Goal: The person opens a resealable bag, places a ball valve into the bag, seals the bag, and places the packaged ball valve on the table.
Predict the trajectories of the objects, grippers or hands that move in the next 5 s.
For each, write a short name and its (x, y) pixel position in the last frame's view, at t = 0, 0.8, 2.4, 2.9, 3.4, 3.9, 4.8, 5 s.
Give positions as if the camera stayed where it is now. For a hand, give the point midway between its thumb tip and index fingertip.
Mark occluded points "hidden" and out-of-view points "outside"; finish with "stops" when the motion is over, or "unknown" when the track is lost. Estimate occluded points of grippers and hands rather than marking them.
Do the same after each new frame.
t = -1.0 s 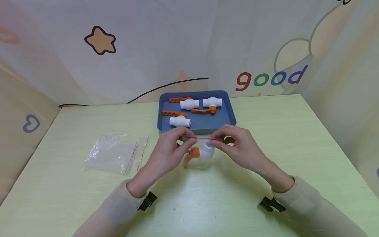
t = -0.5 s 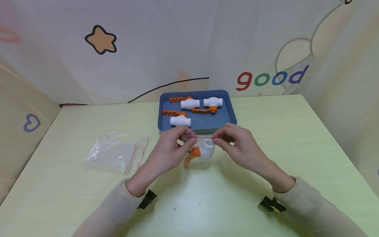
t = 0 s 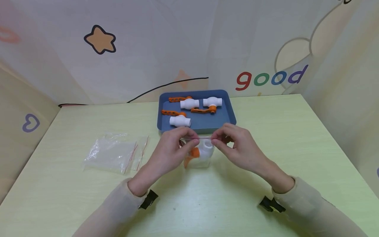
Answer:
clear zip bag containing a white and orange ball valve: (200, 153) (201, 152) (203, 155) (202, 152) (203, 153) (201, 148) (203, 143) (204, 143)
right hand: (212, 140) (209, 141) (210, 143) (212, 140) (214, 135) (215, 132) (205, 141) (205, 142)

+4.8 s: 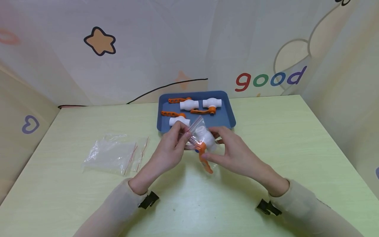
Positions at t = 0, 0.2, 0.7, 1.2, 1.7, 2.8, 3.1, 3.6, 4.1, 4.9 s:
clear zip bag containing a white and orange ball valve: (203, 144) (204, 144) (207, 144) (211, 144) (223, 139) (255, 132) (262, 130) (273, 128) (279, 125) (278, 125)
left hand: (193, 133) (194, 134) (197, 135) (201, 137) (198, 138) (195, 151) (194, 153) (191, 156) (190, 160) (187, 157)
right hand: (205, 142) (205, 143) (207, 142) (212, 142) (223, 138) (253, 130) (259, 130) (270, 131) (275, 128) (272, 120)

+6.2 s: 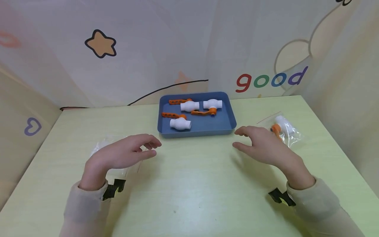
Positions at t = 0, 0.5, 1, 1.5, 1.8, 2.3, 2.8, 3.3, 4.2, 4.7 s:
clear zip bag with red seal line: (113, 159) (113, 159) (113, 159) (124, 156) (123, 156) (129, 151) (138, 146) (151, 144) (178, 149) (188, 155)
left hand: (162, 147) (144, 147) (134, 153) (135, 156) (137, 154) (143, 149) (151, 145) (162, 143) (186, 151) (196, 158)
right hand: (233, 138) (233, 143) (233, 145) (232, 146) (232, 147) (231, 146) (229, 145) (226, 145) (214, 153) (208, 160)

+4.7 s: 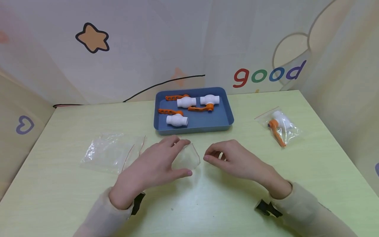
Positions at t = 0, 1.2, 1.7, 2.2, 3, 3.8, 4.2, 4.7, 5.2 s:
clear zip bag with red seal line: (182, 156) (192, 153) (192, 152) (191, 152) (190, 153) (190, 154) (188, 155) (186, 153) (184, 151)
left hand: (192, 155) (195, 152) (191, 150) (190, 150) (192, 151) (185, 153) (192, 154) (187, 151) (184, 150)
right hand: (205, 157) (208, 149) (208, 145) (206, 150) (201, 152) (200, 152) (199, 154) (202, 154) (208, 146)

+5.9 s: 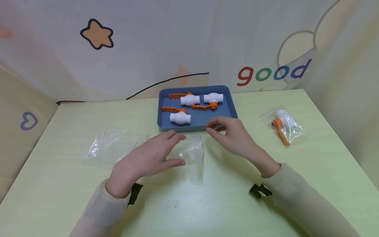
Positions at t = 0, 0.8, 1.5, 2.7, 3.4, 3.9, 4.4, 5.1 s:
clear zip bag with red seal line: (187, 150) (186, 150) (185, 151) (184, 152) (183, 151) (182, 150) (180, 147) (176, 141)
white ball valve with orange handle: (181, 117) (181, 117) (181, 117) (183, 114) (193, 109) (199, 109) (205, 111) (213, 113)
left hand: (187, 149) (187, 149) (186, 150) (185, 150) (185, 150) (183, 148) (181, 146) (178, 140)
right hand: (207, 128) (194, 117) (187, 117) (189, 114) (199, 109) (207, 109) (215, 111) (223, 113)

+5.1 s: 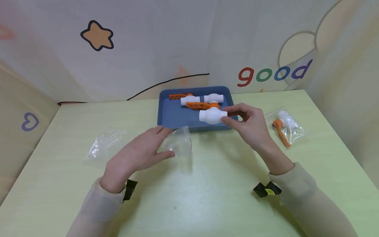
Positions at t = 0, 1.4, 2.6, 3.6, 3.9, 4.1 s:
clear zip bag with red seal line: (176, 142) (174, 132) (179, 141) (183, 142) stops
white ball valve with orange handle: (213, 115) (210, 126) (204, 133) (198, 139) stops
left hand: (177, 141) (174, 132) (181, 141) (186, 142) stops
right hand: (223, 114) (221, 123) (215, 129) (210, 135) stops

